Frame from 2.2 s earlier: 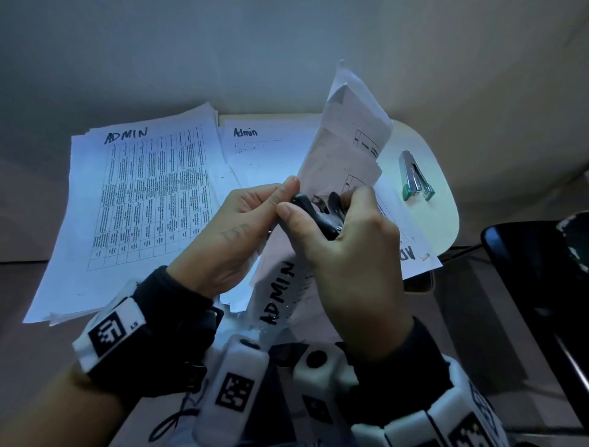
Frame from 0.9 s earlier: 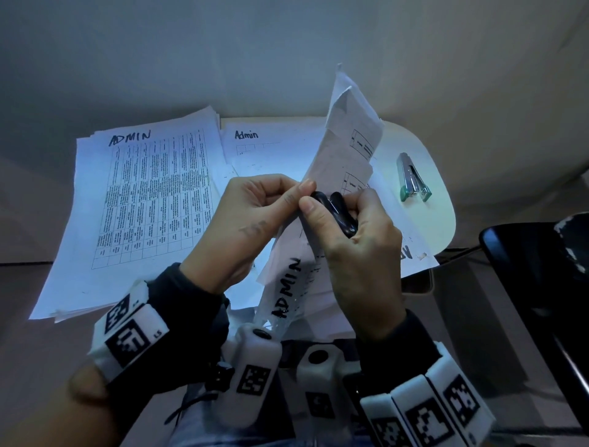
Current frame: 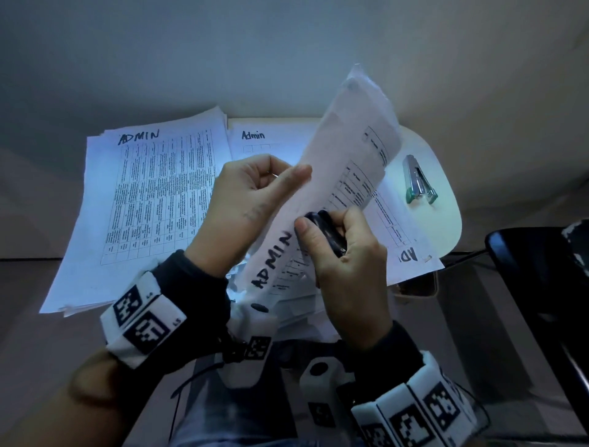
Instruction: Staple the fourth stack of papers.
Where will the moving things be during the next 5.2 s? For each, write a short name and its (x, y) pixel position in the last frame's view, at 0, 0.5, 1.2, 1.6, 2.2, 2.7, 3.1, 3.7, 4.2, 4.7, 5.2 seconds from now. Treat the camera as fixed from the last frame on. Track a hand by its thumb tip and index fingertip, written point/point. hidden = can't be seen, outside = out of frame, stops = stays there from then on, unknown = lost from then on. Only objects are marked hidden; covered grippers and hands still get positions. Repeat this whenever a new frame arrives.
black staple remover: (328, 231) (328, 230) (329, 226) (330, 227) (341, 222) (339, 223) (337, 230) (325, 240) (337, 241) (352, 221) (365, 216)
paper stack headed "ADMIN": (333, 182) (335, 190) (347, 186) (345, 186) (344, 179) (339, 181) (349, 177) (330, 188) (326, 195) (332, 189) (346, 189)
left hand: (321, 168)/(303, 183) (304, 194)/(305, 193) (305, 196)/(314, 198) (309, 195)/(313, 207) (316, 190)/(322, 192) (325, 194)/(322, 194) (319, 191)/(317, 192) (305, 194)/(302, 173) (303, 208)/(296, 183) (311, 206)/(308, 201) (320, 213)/(319, 210)
right hand: (301, 216)/(312, 225) (288, 218)/(317, 214) (293, 210)/(314, 220) (297, 209)/(316, 217) (314, 209)/(324, 221) (315, 208)/(324, 226) (303, 223)/(328, 218) (291, 233)/(315, 230) (302, 234)/(332, 225) (306, 221)/(328, 214) (311, 220)/(338, 210)

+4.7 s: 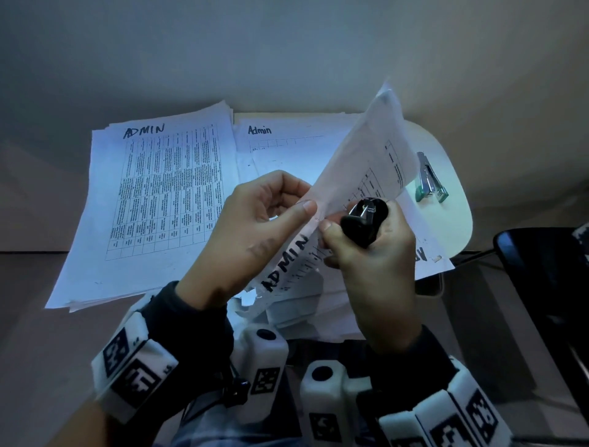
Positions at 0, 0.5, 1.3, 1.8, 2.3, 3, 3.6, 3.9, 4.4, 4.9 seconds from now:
black staple remover: (364, 220) (378, 215) (388, 189) (398, 191) (416, 170) (417, 75) outside outside (400, 118) (303, 123)
paper stack headed "ADMIN": hidden hidden hidden hidden hidden hidden hidden (78, 51) (153, 197) (99, 149)
left hand: (322, 204)/(319, 199) (332, 211)/(330, 208) (335, 200)/(324, 212) (340, 207)/(325, 217) (297, 183)/(293, 194) (293, 31)/(234, 68) outside (39, 9)/outside (125, 175)/(99, 162) (228, 225)/(213, 180)
right hand: (317, 219)/(340, 212) (323, 218)/(350, 208) (334, 201)/(351, 187) (339, 205)/(355, 194) (373, 185)/(398, 166) (363, 118)/(398, 81) outside outside (366, 148)/(384, 128) (300, 146)/(306, 130)

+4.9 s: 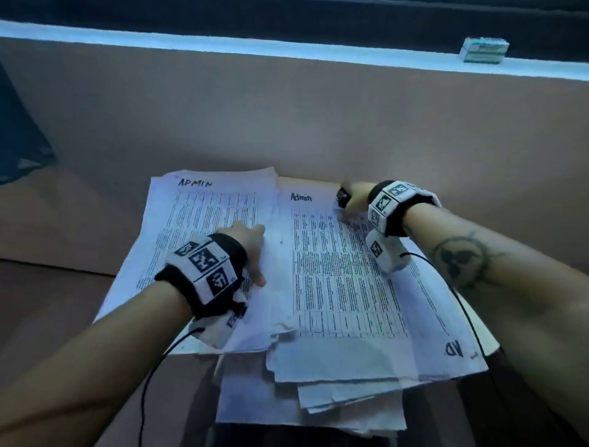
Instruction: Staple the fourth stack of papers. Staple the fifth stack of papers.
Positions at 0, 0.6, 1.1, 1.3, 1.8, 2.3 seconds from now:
black staple remover: (343, 197) (344, 184) (376, 132) (414, 69) outside (512, 213)
paper stack headed "Admin": (342, 277) (337, 271) (353, 262) (404, 241) hidden hidden
left hand: (264, 287)/(254, 239) (260, 285)/(258, 231) (263, 287)/(254, 238) (296, 239)/(265, 176) (343, 27)/outside (327, 216)/(335, 222)
right hand: (338, 218)/(344, 202) (340, 212)/(343, 192) (372, 167)/(370, 144) (397, 124)/(409, 94) outside (468, 253)/(495, 224)

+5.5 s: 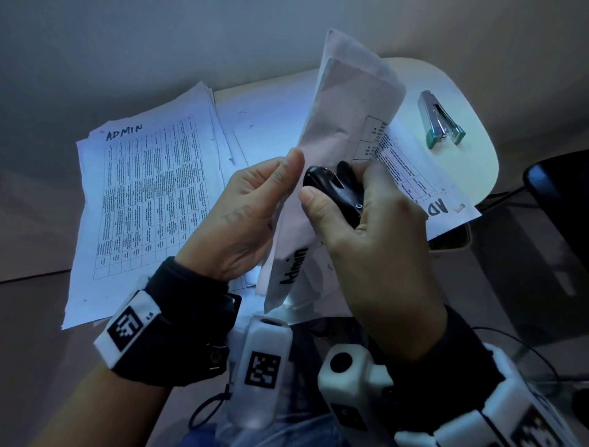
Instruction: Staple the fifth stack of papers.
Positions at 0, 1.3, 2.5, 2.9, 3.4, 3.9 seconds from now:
black staple remover: (336, 192) (340, 183) (320, 210) (318, 203) (325, 202) (333, 196)
paper stack headed "Admin": (333, 147) (339, 143) (328, 158) (329, 156) (328, 153) (335, 147)
left hand: (300, 157)/(335, 174) (317, 153)/(318, 178) (297, 170)/(311, 181) (295, 163)/(309, 182) (299, 156)/(310, 177) (310, 151)/(313, 161)
right hand: (292, 174)/(318, 181) (315, 170)/(324, 181) (280, 200)/(307, 196) (272, 194)/(304, 196) (285, 193)/(305, 192) (303, 187)/(314, 189)

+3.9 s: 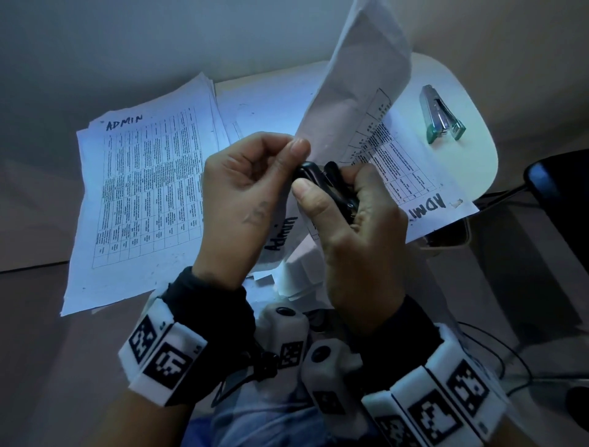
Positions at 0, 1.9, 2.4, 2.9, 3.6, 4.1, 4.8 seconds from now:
black staple remover: (329, 187) (374, 145) hidden hidden (336, 153) (333, 141) (332, 134)
paper stack headed "Admin": (333, 138) (234, 21) hidden hidden (190, 196) (121, 161) (121, 161)
left hand: (308, 142)/(311, 152) (231, 18)/outside unknown
right hand: (299, 177)/(312, 180) (349, 138)/(350, 119) unknown

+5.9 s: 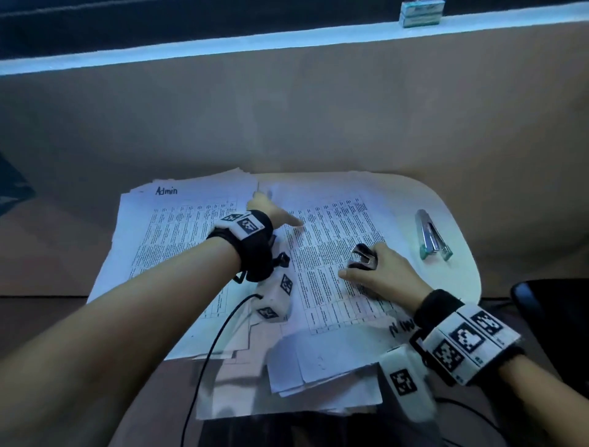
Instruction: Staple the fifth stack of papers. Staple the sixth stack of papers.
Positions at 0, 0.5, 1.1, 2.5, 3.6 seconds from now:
black staple remover: (363, 259) (388, 241) (413, 191) (467, 33) (438, 209)
paper stack with upside-down "ADMIN" label: (331, 263) (348, 246) (334, 172) (317, 71) (331, 307)
left hand: (305, 215)/(263, 199) (282, 162)/(284, 165) (280, 92)/(275, 81) outside (287, 267)/(287, 251)
right hand: (336, 269)/(358, 259) (357, 239)/(380, 234) (392, 182)/(404, 194) (413, 29)/(446, 26) (396, 206)/(409, 208)

